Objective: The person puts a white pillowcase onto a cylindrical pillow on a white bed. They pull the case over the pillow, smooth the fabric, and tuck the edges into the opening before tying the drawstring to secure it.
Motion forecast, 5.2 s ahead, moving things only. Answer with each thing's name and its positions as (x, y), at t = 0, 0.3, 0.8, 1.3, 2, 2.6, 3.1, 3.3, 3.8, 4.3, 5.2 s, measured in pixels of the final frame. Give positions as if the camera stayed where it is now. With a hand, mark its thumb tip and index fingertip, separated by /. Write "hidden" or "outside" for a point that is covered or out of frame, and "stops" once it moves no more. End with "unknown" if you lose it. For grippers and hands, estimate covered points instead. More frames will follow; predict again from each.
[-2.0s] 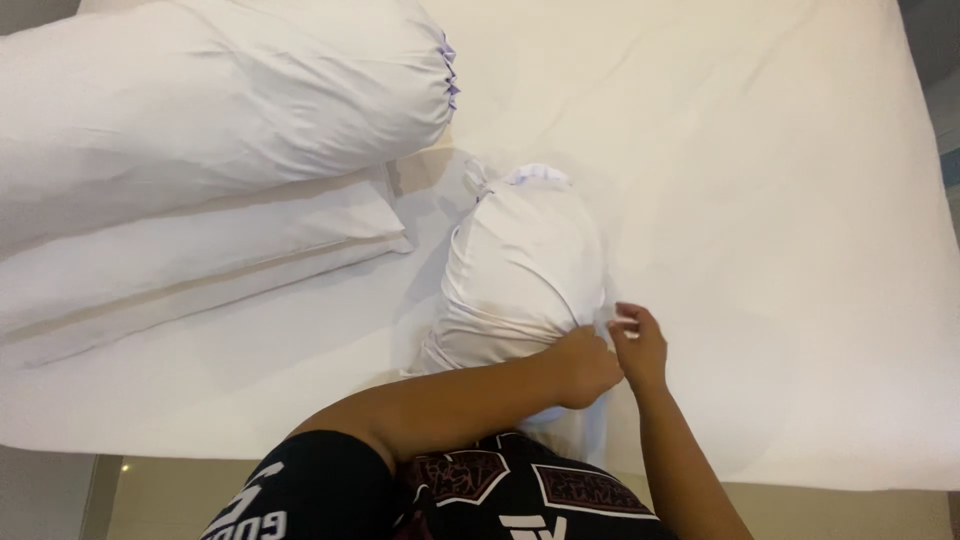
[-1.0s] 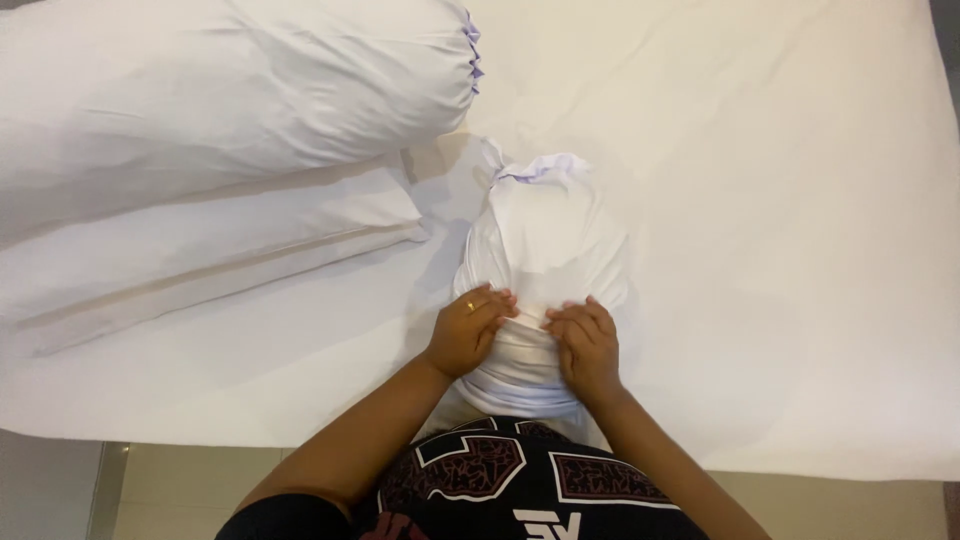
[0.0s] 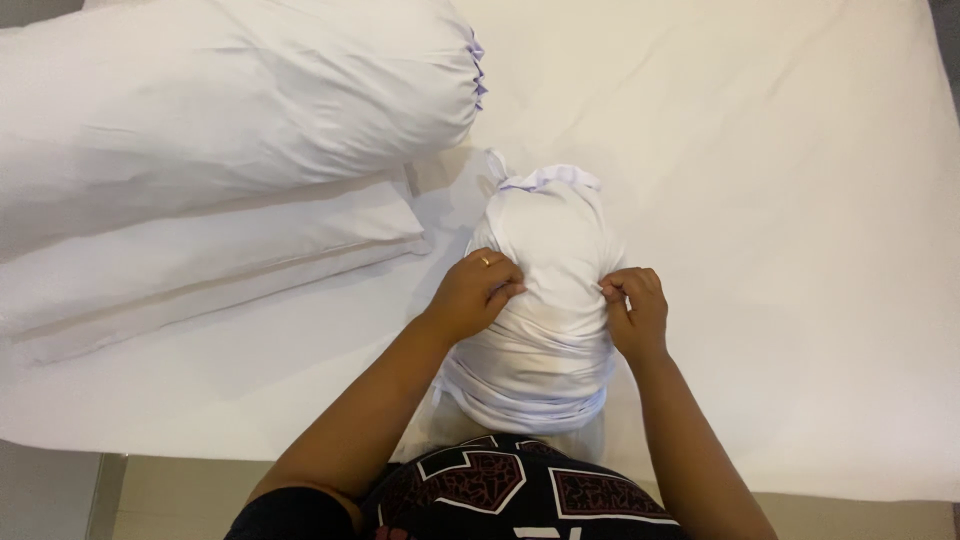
beige cylindrical bolster pillow: (525, 408) (526, 415) (525, 415) (523, 405) (542, 359) (565, 366) (550, 312) (519, 328) (510, 365) (497, 387) (515, 360)
white drawstring pillowcase: (540, 300) (546, 311) (545, 300) (538, 311) (547, 335) (553, 391) (548, 329) (505, 325) (525, 245) (512, 286) (525, 306)
left hand: (521, 290)/(515, 289) (499, 369)/(487, 365) (497, 332)/(493, 330) (481, 235)/(492, 243) (478, 308)/(481, 296) (494, 294)/(500, 282) (472, 222)/(477, 200) (412, 231)/(417, 200) (501, 265)/(504, 235) (474, 313)/(471, 313) (505, 237)/(465, 178)
right hand: (606, 285)/(602, 292) (598, 358)/(597, 363) (620, 311)/(614, 311) (528, 298)/(520, 267) (702, 248)/(627, 241) (635, 239)/(611, 230) (596, 208)/(593, 177) (669, 257)/(658, 192) (545, 254)/(556, 221) (525, 307)/(527, 307) (615, 245)/(618, 210)

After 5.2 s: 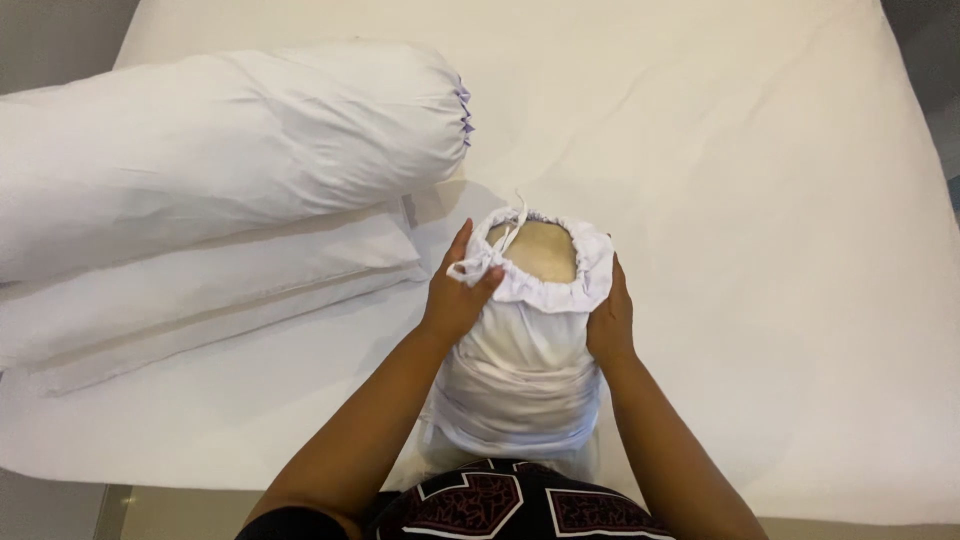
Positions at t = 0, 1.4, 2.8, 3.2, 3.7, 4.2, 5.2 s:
beige cylindrical bolster pillow: (518, 390) (519, 383) (512, 377) (488, 364) (465, 397) (489, 378) (519, 354)
white drawstring pillowcase: (525, 337) (513, 404) (482, 417) (463, 394) (459, 375) (496, 377) (521, 378)
left hand: (503, 272)/(465, 223) (496, 293)/(502, 287) (498, 314)/(520, 299) (459, 316)/(494, 265) (415, 233)/(431, 203) (428, 303)/(488, 266) (452, 282)/(450, 271)
right hand: (604, 277)/(605, 246) (632, 296)/(569, 278) outside/(642, 487) (514, 447)/(517, 389) (525, 511)/(539, 480) (589, 410)/(592, 366) (590, 282)/(595, 264)

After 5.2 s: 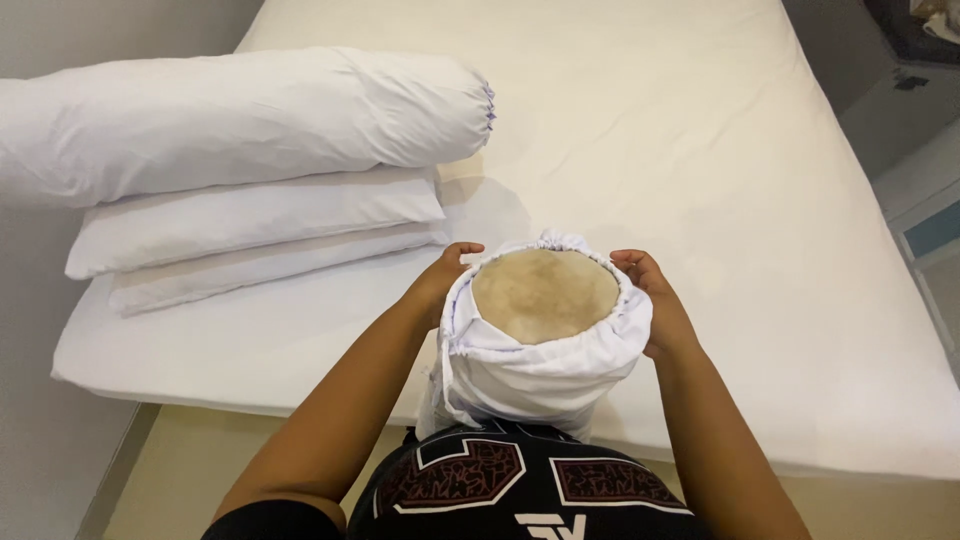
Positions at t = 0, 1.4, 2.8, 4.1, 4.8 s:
beige cylindrical bolster pillow: (537, 337) (488, 305) (525, 384) (524, 366) (518, 290)
white drawstring pillowcase: (537, 360) (498, 317) (543, 287) (555, 168) (541, 168)
left hand: (480, 261)/(476, 253) (446, 342)/(434, 352) (485, 367)/(470, 339) (466, 352)/(448, 279) (485, 310)/(484, 286)
right hand: (614, 273)/(619, 259) (480, 219)/(485, 219) (552, 374)/(575, 339) (605, 374)/(644, 319) (536, 319)/(549, 291)

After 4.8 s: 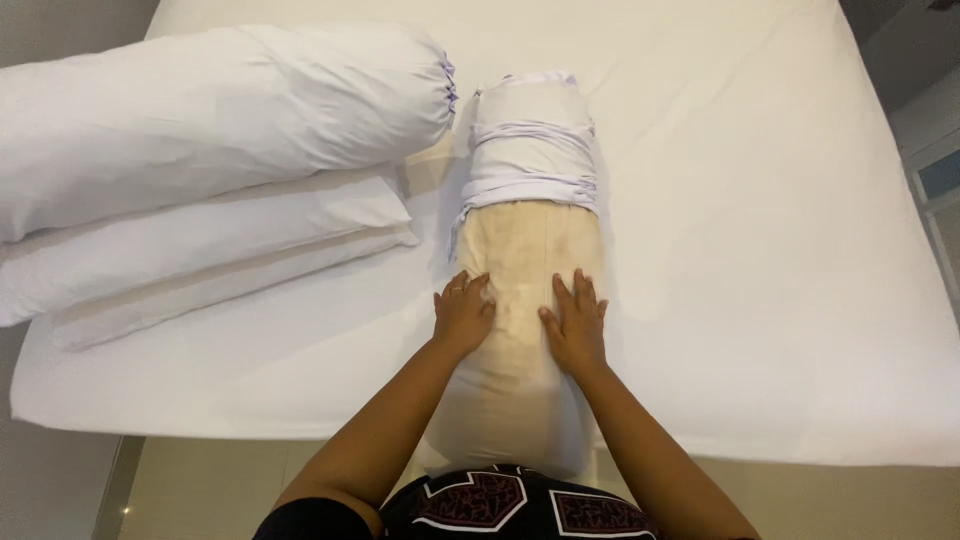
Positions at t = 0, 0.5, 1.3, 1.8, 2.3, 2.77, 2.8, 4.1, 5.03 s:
white drawstring pillowcase: (531, 147) (538, 130) (536, 129) (549, 174) (535, 184) (538, 163) (540, 164) (544, 190) (520, 191)
left hand: (490, 302)/(487, 276) (519, 206)/(525, 189) (539, 191)/(536, 194) (516, 291)/(510, 295) (493, 270)/(504, 268) (470, 247)/(474, 238) (471, 247)/(474, 238) (469, 272)/(469, 268) (548, 373)/(556, 341)
right hand: (543, 307)/(554, 276) (567, 210)/(557, 201) (568, 217)/(567, 217) (563, 298)/(560, 298) (558, 287)/(551, 284) (592, 258)/(586, 249) (593, 259)/(587, 250) (453, 369)/(453, 357) (577, 294)/(567, 281)

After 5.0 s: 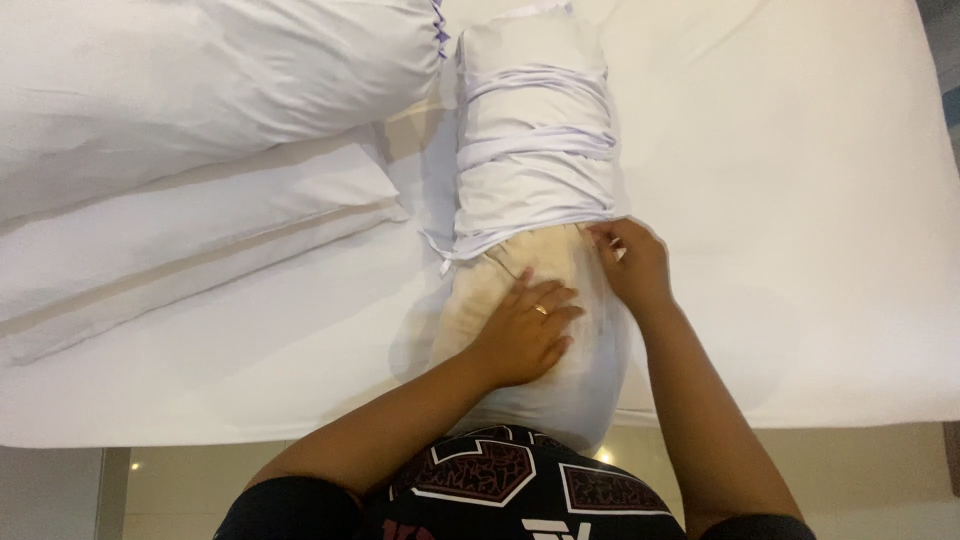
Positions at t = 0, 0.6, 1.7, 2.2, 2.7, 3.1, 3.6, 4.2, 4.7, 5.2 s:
beige cylindrical bolster pillow: (535, 247) (557, 237) (591, 246) (581, 248) (574, 246) (580, 248) (572, 258) (565, 239) (574, 231) (590, 241)
white drawstring pillowcase: (534, 132) (565, 119) (638, 141) (617, 130) (616, 134) (613, 136) (594, 149) (591, 129) (599, 126) (625, 159)
left hand: (565, 337)/(575, 304) (613, 342)/(626, 287) (614, 328)/(595, 292) (575, 364)/(592, 313) (567, 368)/(579, 315) (579, 368)/(562, 359) (568, 372)/(580, 329) (590, 394)/(623, 361) (583, 374)/(594, 348) (578, 375)/(585, 348)
right hand: (597, 250)/(587, 235) (640, 216)/(638, 206) (636, 309)/(632, 318) (603, 253)/(587, 238) (513, 210)/(520, 198) (476, 258)/(484, 260) (485, 292)/(483, 289) (634, 240)/(632, 232) (631, 223)/(640, 214) (640, 334)/(643, 337)

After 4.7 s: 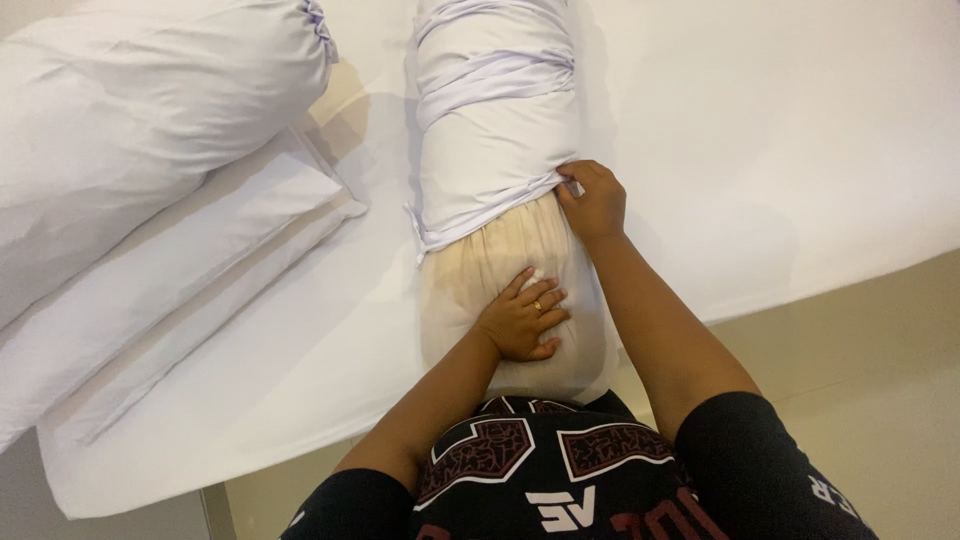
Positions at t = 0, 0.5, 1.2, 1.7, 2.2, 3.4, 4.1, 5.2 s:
beige cylindrical bolster pillow: (507, 210) (531, 215) (539, 224) (539, 229) (558, 215) (505, 188) (549, 158) (575, 150)
white drawstring pillowcase: (495, 108) (536, 129) (537, 135) (547, 153) (574, 131) (491, 92) outside (549, 32)
left hand: (559, 341)/(562, 313) (558, 343)/(557, 316) (489, 219)/(498, 181) (489, 191)/(492, 194) (498, 222)/(503, 223) (489, 283)/(464, 251) (626, 266)/(623, 222) (539, 294)/(539, 298)
right hand: (559, 185)/(562, 175) (606, 287)/(609, 289) (590, 215)/(599, 187) (592, 203)/(592, 200) (608, 247)/(614, 260) (567, 260)/(590, 219) (649, 213)/(652, 205) (639, 248)/(634, 240)

